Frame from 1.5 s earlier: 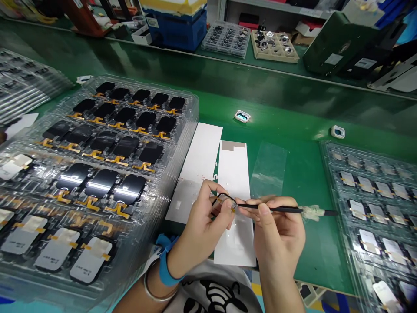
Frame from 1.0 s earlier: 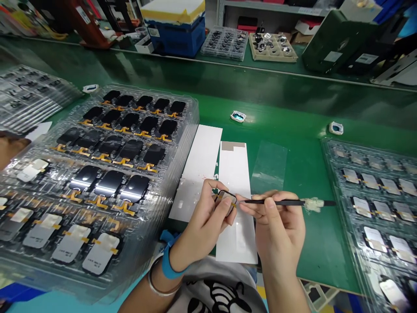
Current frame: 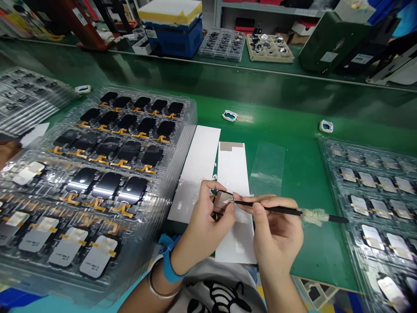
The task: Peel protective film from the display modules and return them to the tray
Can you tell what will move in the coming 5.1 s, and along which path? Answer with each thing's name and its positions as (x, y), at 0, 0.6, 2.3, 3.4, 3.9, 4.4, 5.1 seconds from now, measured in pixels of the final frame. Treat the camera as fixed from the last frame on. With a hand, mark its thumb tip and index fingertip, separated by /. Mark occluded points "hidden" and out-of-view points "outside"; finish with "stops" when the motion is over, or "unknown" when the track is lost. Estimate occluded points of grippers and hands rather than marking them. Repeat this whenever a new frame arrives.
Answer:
black tweezers with tape wrap: (291, 211) (287, 210) (292, 204) (232, 221) (248, 182) (249, 192) (262, 135)
display module with orange flex cable: (223, 202) (222, 200) hidden (49, 177) stops
display module with orange flex cable: (80, 181) (80, 181) (86, 185) (214, 200) (215, 200) (215, 198) (227, 199)
left hand: (233, 203)/(224, 194) (226, 194)/(224, 195) (72, 186)/(98, 153) (225, 195)/(226, 200) (221, 195)/(219, 199) (220, 196)/(220, 197) (231, 200)/(235, 198)
right hand: (254, 203)/(261, 205) (253, 203)/(259, 206) (273, 197)/(281, 191) (236, 199)/(226, 195) (222, 192)/(227, 202) (225, 193)/(227, 202) (240, 136)/(247, 140)

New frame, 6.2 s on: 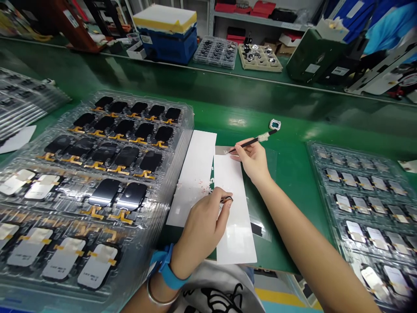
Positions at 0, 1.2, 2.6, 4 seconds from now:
black tweezers with tape wrap: (254, 141) (242, 135) (285, 200) (281, 208)
small grey adhesive patch: hidden (218, 152) (232, 200) (224, 202)
left hand: (229, 202)/(232, 201) (229, 202)/(233, 201) (230, 199)/(223, 196) (221, 196)/(221, 199)
right hand: (234, 144)/(237, 145) (226, 141)/(230, 141) (259, 195)/(267, 196) (252, 203)/(261, 205)

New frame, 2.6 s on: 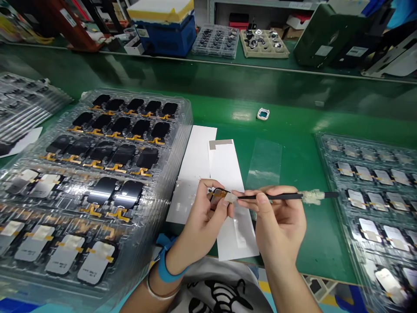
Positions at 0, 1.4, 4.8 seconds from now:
black tweezers with tape wrap: (288, 197) (283, 206) hidden
display module with orange flex cable: (220, 198) (218, 199) (72, 191)
display module with orange flex cable: (102, 190) (102, 190) (151, 242)
small grey adhesive patch: (231, 197) (222, 199) hidden
left hand: (228, 196)/(222, 192) (219, 192)/(220, 196) (145, 242)/(156, 216)
right hand: (259, 192)/(268, 193) (251, 200)/(261, 202) unknown

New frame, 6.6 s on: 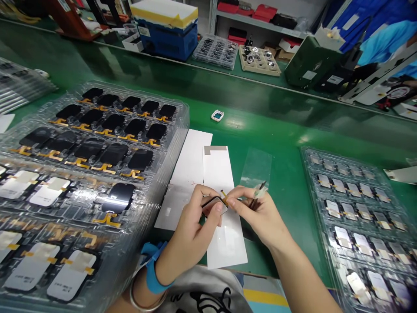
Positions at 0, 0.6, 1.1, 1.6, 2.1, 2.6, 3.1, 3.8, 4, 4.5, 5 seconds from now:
black tweezers with tape wrap: (255, 198) (254, 201) (252, 179) (233, 141) (230, 142) (288, 201) (284, 221) (282, 221) (283, 221) (284, 223) (286, 224)
display module with orange flex cable: (214, 205) (214, 206) (218, 203) (216, 197) (217, 196) (214, 200) (220, 204) (220, 204) (220, 204) (220, 205) (215, 205)
small grey adhesive patch: (207, 152) (207, 152) (207, 152) (206, 152) (205, 150) (227, 197) (223, 200) (222, 200) (222, 200) (222, 201) (218, 203)
left hand: (220, 203)/(219, 206) (220, 203)/(219, 203) (222, 201)/(222, 202) (219, 199)/(222, 195) (220, 200)/(223, 195) (214, 193)/(216, 194) (218, 197)/(222, 195) (217, 197)/(222, 196) (217, 197)/(222, 197) (217, 200)/(220, 199) (221, 196)/(214, 197)
right hand: (226, 199)/(226, 207) (223, 202)/(223, 208) (239, 181)/(232, 194) (215, 139)/(223, 142) (213, 141)/(221, 145) (264, 191)/(271, 194) (257, 207)/(266, 211) (255, 207)/(265, 211) (254, 208)/(265, 212) (254, 208)/(264, 212) (259, 210)/(268, 212)

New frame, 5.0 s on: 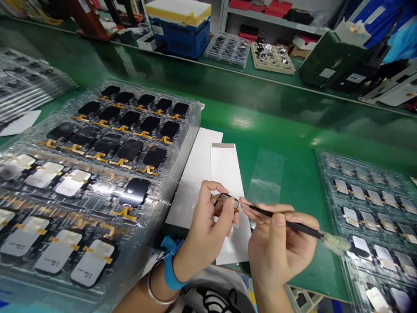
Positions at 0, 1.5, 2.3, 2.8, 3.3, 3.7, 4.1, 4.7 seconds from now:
black tweezers with tape wrap: (305, 230) (293, 248) (347, 202) (254, 214) (259, 230) (256, 232) (251, 230) (261, 194)
display module with orange flex cable: (226, 204) (102, 189) stops
display module with orange flex cable: (135, 191) (135, 191) (195, 257) (221, 196) (221, 205) (223, 206) stops
left hand: (233, 197)/(226, 197) (62, 196)/(90, 178) (180, 252)/(214, 211) (230, 194)/(225, 191) (233, 203)/(234, 206) (235, 205)/(235, 204) (234, 205)/(237, 207) (230, 200)/(226, 203)
right hand: (275, 213)/(285, 216) (260, 225)/(280, 238) (294, 196)/(295, 190) (245, 198)/(242, 197) (242, 204)/(241, 205) (243, 205)/(237, 200) (245, 207)/(234, 202) (234, 199)/(234, 206)

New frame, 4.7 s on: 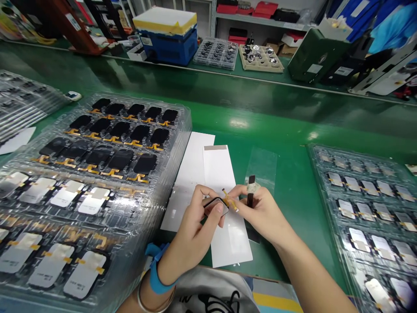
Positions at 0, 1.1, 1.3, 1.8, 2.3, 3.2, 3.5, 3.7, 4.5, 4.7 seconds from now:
black tweezers with tape wrap: (251, 193) (260, 198) (259, 202) (255, 199) (267, 170) (250, 139) stops
display module with orange flex cable: (216, 206) (220, 202) (219, 202) (218, 203) (220, 201) stops
left hand: (221, 202)/(218, 205) (225, 199)/(223, 199) (224, 198)/(222, 200) (225, 199)/(222, 199) (223, 199)/(224, 200) (226, 202)/(230, 196) stops
right hand: (224, 200)/(226, 207) (229, 196)/(227, 203) (229, 197)/(228, 205) (227, 195)/(225, 203) (255, 163)/(243, 179) (230, 138)/(236, 142) (230, 139)/(236, 142) (231, 139)/(235, 142) stops

